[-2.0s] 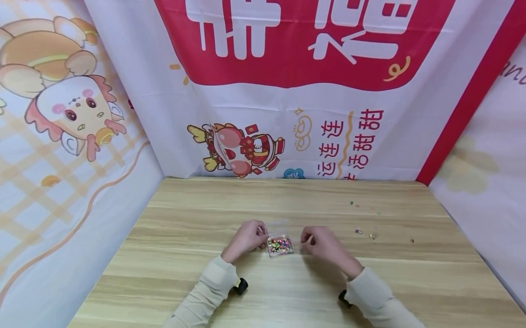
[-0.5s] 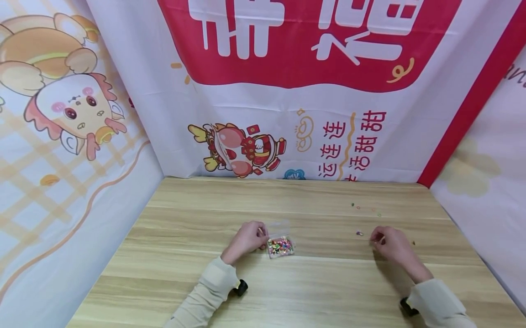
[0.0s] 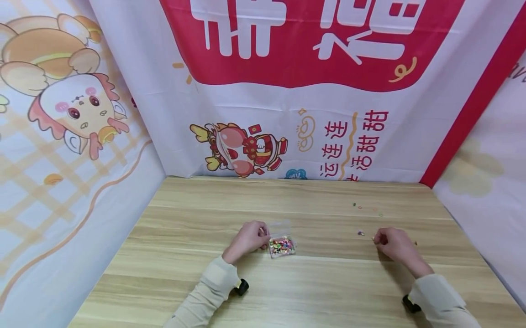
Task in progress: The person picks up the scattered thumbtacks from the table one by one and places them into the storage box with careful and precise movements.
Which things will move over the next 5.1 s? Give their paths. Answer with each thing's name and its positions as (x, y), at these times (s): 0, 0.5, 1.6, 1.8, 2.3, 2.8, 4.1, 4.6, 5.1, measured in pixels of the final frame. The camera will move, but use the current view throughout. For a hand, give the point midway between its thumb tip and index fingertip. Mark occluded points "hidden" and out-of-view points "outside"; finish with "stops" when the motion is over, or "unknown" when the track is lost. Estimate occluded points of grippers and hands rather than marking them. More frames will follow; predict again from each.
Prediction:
small thumbtack: (374, 240) (376, 240) (369, 243) (362, 241) (348, 241) (335, 239) (299, 242) (284, 245) (282, 244)
right hand: (372, 244) (374, 243) (367, 243) (359, 241) (345, 240) (331, 238) (296, 242) (282, 245) (279, 245)

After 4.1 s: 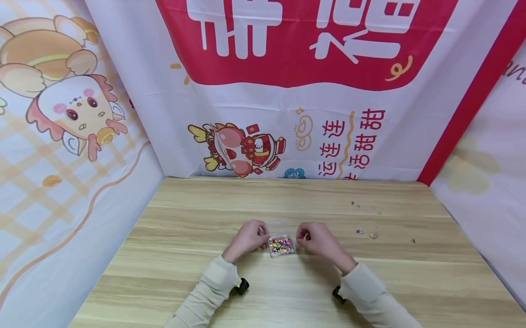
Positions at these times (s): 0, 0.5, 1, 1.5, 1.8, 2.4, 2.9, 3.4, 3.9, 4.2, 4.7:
small thumbtack: (298, 241) (282, 244) (280, 243) hidden hidden hidden hidden hidden hidden hidden hidden
pale thumbtack: (374, 237) (374, 237) (374, 237) (374, 237) (374, 237) (374, 237) (374, 237) (372, 236) (365, 233) (354, 234) (334, 236)
right hand: (294, 241) (280, 244) (278, 244) (301, 242) (316, 242) (351, 238) (370, 237) (368, 237) (361, 235) (351, 236) (332, 236)

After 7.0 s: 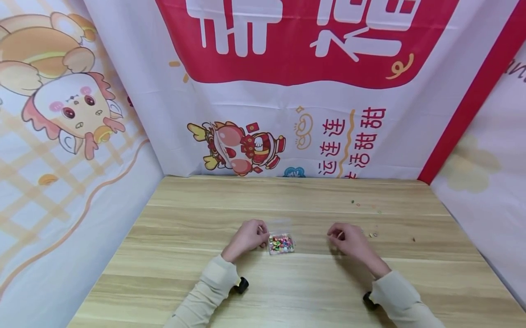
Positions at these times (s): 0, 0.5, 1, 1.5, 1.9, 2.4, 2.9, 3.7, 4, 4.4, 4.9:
yellow thumbtack: (371, 235) (370, 234) (369, 233) (369, 233) (369, 233) (368, 233) (371, 234) (364, 235) (353, 234) (334, 235) (312, 237)
right hand: (324, 237) (351, 237) (365, 235) (365, 234) (366, 235) (367, 235) (370, 238) (362, 236) (351, 236) (331, 234) (310, 237)

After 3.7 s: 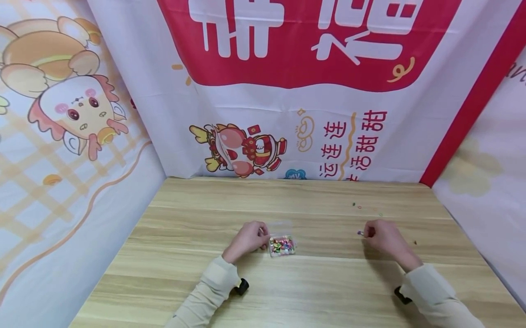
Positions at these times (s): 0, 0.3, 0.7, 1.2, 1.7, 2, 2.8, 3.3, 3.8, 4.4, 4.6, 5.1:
yellow thumbtack: (365, 237) (354, 236) (335, 237) (313, 239) (297, 239) (288, 241) hidden hidden hidden hidden hidden hidden
right hand: (363, 238) (351, 238) (331, 236) (310, 239) (295, 241) (286, 240) (295, 238) (323, 238) (346, 240) (365, 239) (370, 239) (372, 238)

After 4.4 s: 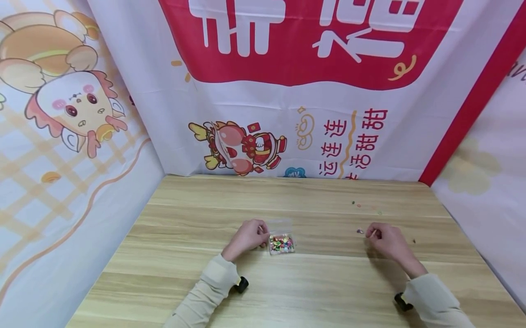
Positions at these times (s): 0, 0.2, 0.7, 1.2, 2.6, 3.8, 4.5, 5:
silvery thumbtack: (376, 235) (376, 235) (376, 235) (374, 235) (369, 236) (325, 237) (297, 239) (282, 241)
right hand: (364, 238) (369, 237) (372, 236) (370, 237) (366, 236) (320, 239) (294, 241) (278, 241)

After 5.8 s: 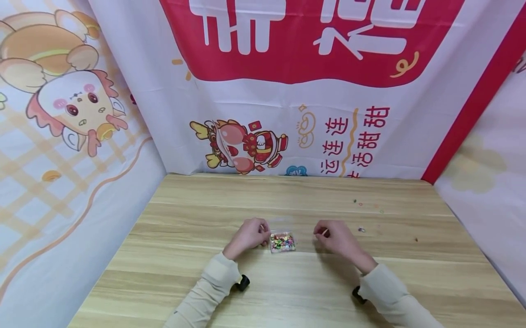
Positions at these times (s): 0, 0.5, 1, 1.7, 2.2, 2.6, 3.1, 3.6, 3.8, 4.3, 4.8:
dark brown thumbtack: (416, 240) (416, 240) hidden hidden (413, 238) (409, 240) (394, 239) (375, 239) (367, 239) (348, 240) (331, 239)
right hand: (311, 235) (347, 235) (381, 235) (406, 238) (409, 238) (407, 239) (391, 239) (370, 240) (363, 240) (344, 241) (328, 240)

